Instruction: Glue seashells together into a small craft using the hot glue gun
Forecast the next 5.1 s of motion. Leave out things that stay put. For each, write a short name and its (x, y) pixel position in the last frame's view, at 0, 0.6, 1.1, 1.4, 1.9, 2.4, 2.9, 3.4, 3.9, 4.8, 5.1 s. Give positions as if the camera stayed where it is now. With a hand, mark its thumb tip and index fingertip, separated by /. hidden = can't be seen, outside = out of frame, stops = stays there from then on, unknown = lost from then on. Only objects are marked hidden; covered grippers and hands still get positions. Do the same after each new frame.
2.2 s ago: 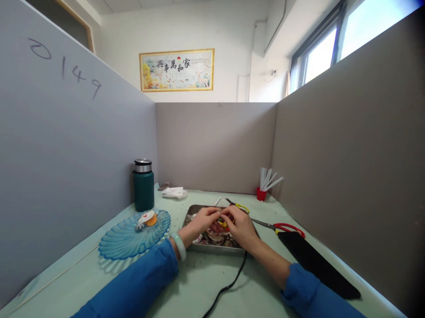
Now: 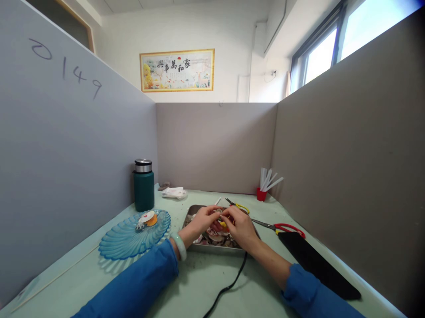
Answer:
right hand: (224, 216)/(223, 219) (225, 215)/(223, 217) (225, 216)/(223, 218) (224, 217)/(222, 219) (223, 217)/(222, 219) (223, 217)/(221, 217) (224, 217)/(218, 212) stops

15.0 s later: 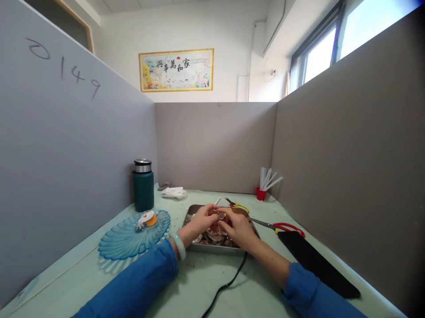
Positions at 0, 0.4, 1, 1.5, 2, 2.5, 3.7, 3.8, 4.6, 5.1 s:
left hand: (220, 218)/(221, 211) (223, 212)/(222, 211) (220, 217)/(221, 209) (222, 212)/(221, 209) (222, 209)/(221, 208) (223, 210)/(223, 209) (227, 217)/(224, 214) stops
right hand: (220, 221)/(216, 212) (221, 217)/(218, 209) (219, 220)/(218, 212) (220, 217)/(219, 211) (222, 213)/(220, 211) (224, 211)/(220, 211) (227, 208)/(224, 220) stops

